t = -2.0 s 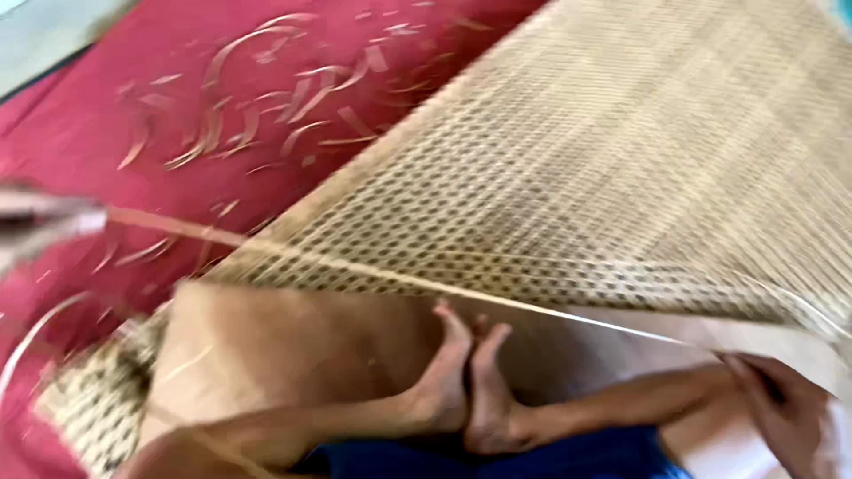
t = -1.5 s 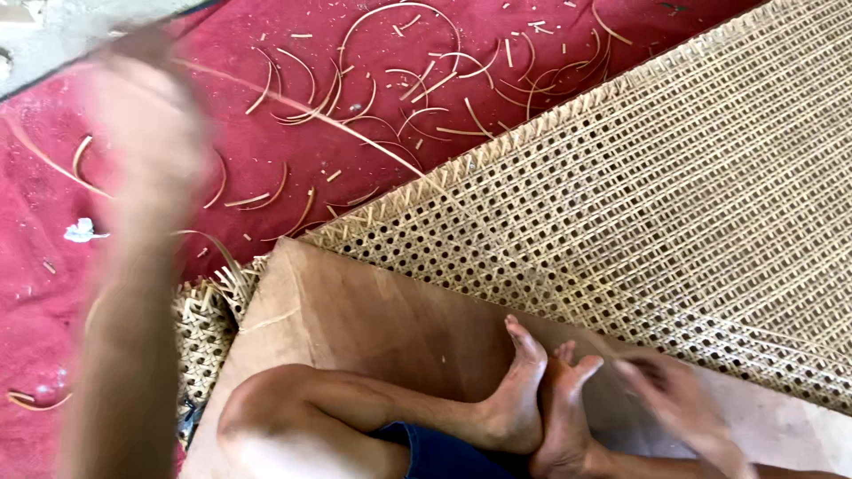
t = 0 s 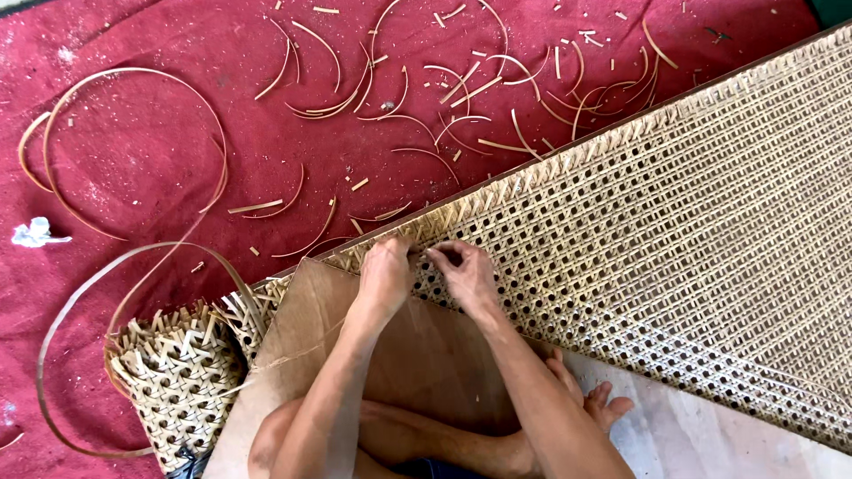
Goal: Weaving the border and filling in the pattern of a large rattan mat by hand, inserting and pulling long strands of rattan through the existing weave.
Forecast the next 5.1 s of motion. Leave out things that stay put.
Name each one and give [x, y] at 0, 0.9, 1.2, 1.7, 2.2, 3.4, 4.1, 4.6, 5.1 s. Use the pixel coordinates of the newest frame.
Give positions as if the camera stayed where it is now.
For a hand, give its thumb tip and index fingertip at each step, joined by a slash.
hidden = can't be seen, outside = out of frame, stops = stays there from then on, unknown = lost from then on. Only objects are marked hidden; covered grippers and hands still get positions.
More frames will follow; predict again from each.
long thin rattan strand: [200, 96] [224, 115] [224, 119] [221, 122] [172, 150] [174, 154] [172, 166] [257, 279] [284, 271]
left hand: [413, 261]/[417, 258] [408, 250]/[407, 245] [410, 255]/[415, 250] [410, 239]/[419, 237] [464, 257]/[469, 253] [427, 240]/[438, 237] [365, 217]/[370, 228] [365, 229]/[369, 240] [378, 231]/[382, 234]
right hand: [434, 254]/[433, 253] [434, 275]/[434, 261] [435, 275]/[433, 257] [434, 244]/[437, 241] [509, 249]/[508, 252] [464, 241]/[465, 240] [468, 236]/[460, 238] [633, 290]/[633, 295] [576, 291]/[567, 288]

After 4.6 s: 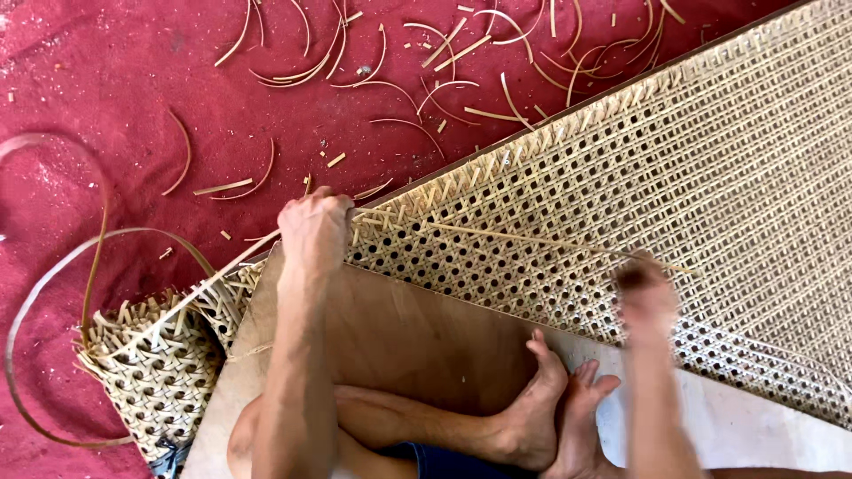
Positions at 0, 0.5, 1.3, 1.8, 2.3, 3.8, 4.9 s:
long thin rattan strand: [226, 269] [256, 259] [454, 234] [457, 233] [525, 255] [653, 294] [230, 72]
left hand: [342, 212]/[347, 222] [356, 213]/[361, 216] [374, 222]/[375, 226] [372, 216]/[377, 219] [348, 210]/[352, 214] [440, 224]/[442, 216] [437, 244]/[441, 232]
right hand: [626, 270]/[626, 274] [567, 271]/[558, 268] [697, 276]/[685, 282] [468, 234]/[453, 227] [653, 294]/[637, 286] outside [492, 286]/[480, 270]

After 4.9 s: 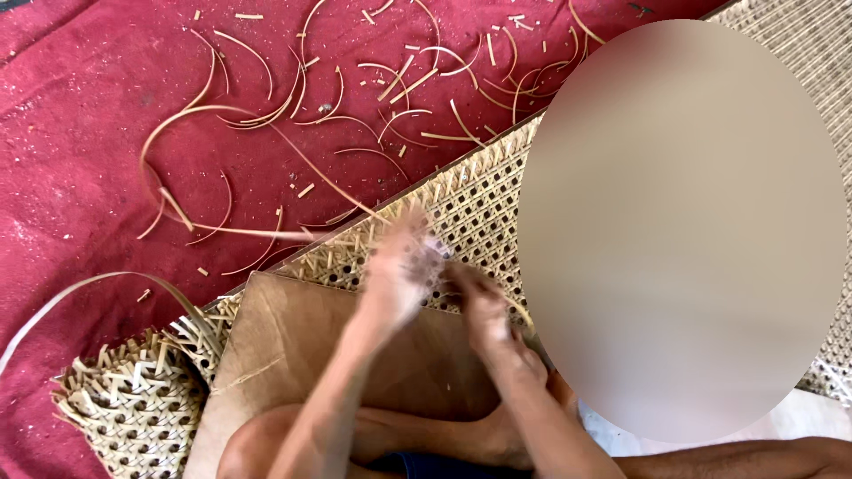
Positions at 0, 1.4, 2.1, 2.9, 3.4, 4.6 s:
long thin rattan strand: [200, 109] [157, 170] [130, 174] [136, 188] [132, 192] [162, 195]
left hand: [403, 247]/[406, 237] [396, 267]/[396, 266] [453, 259]/[457, 246] [408, 280]/[412, 274] [404, 280]/[414, 272] [363, 271]/[368, 274]
right hand: [459, 282]/[448, 270] [409, 251]/[416, 247] [496, 240]/[504, 241] [429, 255]/[434, 251] [433, 256]/[436, 249] [474, 236]/[471, 238]

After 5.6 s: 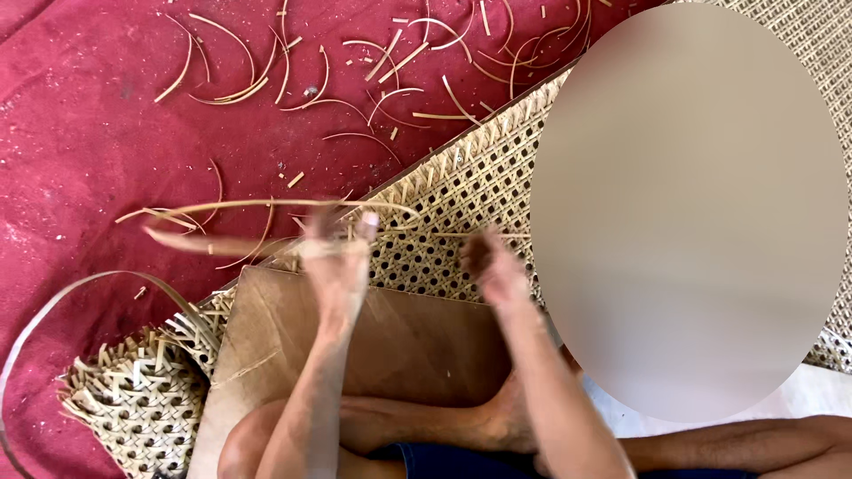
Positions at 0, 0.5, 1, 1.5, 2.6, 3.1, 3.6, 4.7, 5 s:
long thin rattan strand: [200, 209] [297, 209] [464, 238] [493, 233] [534, 252] [604, 264] [713, 309] [243, 194] [228, 163]
left hand: [379, 222]/[324, 204] [364, 216]/[363, 189] [314, 217]/[346, 198] [318, 225]/[352, 216] [388, 243]/[401, 213] [397, 238]/[403, 204] [536, 289]/[538, 246] [495, 281]/[491, 281] [454, 269]/[450, 268]
right hand: [502, 228]/[493, 232] [503, 234]/[496, 237] [618, 222]/[605, 222] [573, 249]/[566, 243] [633, 258]/[621, 253] [727, 275]/[712, 274] [846, 321]/[843, 318] [518, 287]/[520, 267] [477, 255]/[476, 254]

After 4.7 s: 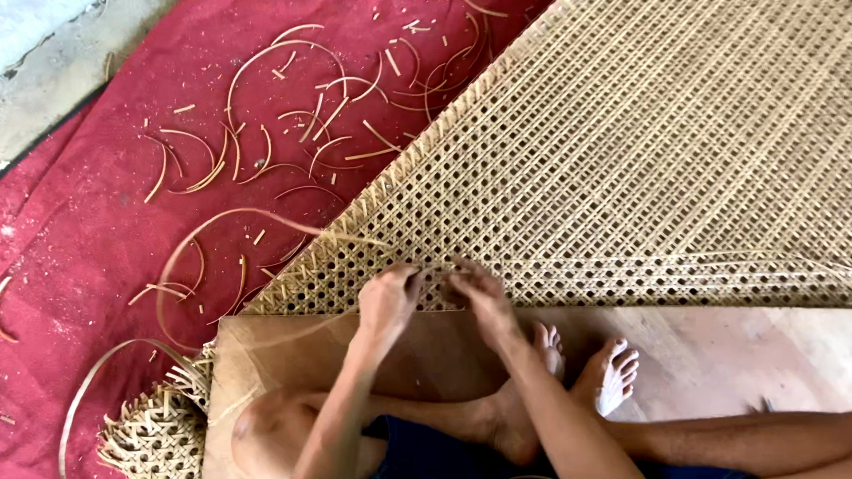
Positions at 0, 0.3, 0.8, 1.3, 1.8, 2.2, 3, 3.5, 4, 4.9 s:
long thin rattan strand: [180, 249] [178, 228] [173, 230] [173, 223] [200, 218] [200, 220] [200, 224] [199, 226] [195, 233] [421, 303]
left hand: [425, 278]/[425, 279] [394, 276]/[394, 275] [376, 277]/[377, 274] [394, 261]/[399, 253] [404, 272]/[405, 266] [404, 273]/[404, 268] [399, 269]/[406, 262] [380, 261]/[390, 261] [334, 292]/[330, 287] [380, 247]/[379, 246]
right hand: [444, 280]/[449, 262] [412, 259]/[414, 258] [389, 250]/[401, 250] [401, 243]/[410, 243] [414, 247]/[418, 247] [411, 255]/[416, 250] [415, 253]/[424, 248] [435, 230]/[440, 232] [455, 228]/[453, 228] [421, 244]/[421, 255]

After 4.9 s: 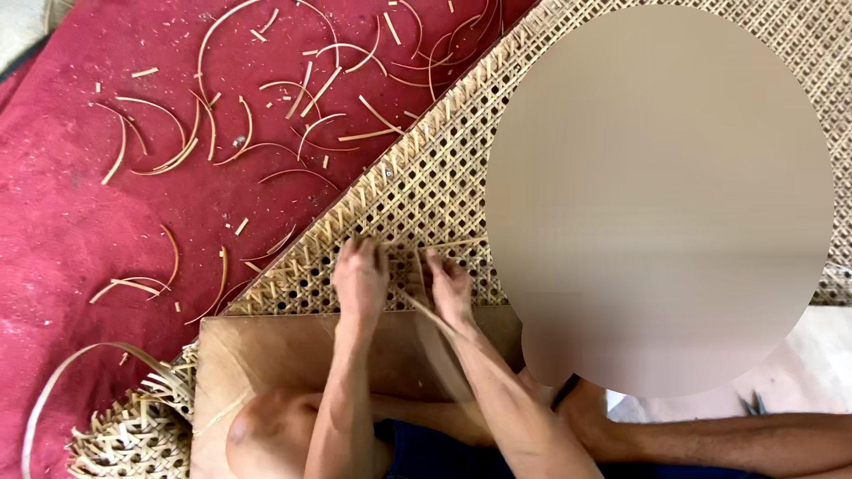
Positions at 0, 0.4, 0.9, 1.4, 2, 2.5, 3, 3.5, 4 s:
long thin rattan strand: [426, 311] [139, 296] [366, 384] [197, 296] [498, 237] [496, 242] [436, 246] [577, 254] [663, 282]
left hand: [381, 248]/[379, 247] [361, 255]/[363, 256] [363, 267]/[367, 266] [375, 260]/[377, 257] [377, 253]/[378, 250] [374, 253]/[381, 251] [379, 255]/[382, 254] [384, 258]/[382, 255] [501, 289]/[500, 267]
right hand: [429, 249]/[426, 259] [427, 239]/[425, 260] [429, 235]/[419, 262] [444, 238]/[434, 249] [670, 218]/[652, 230] [537, 235]/[520, 233] [457, 236]/[444, 240] [652, 250]/[636, 248] [820, 274]/[803, 287]

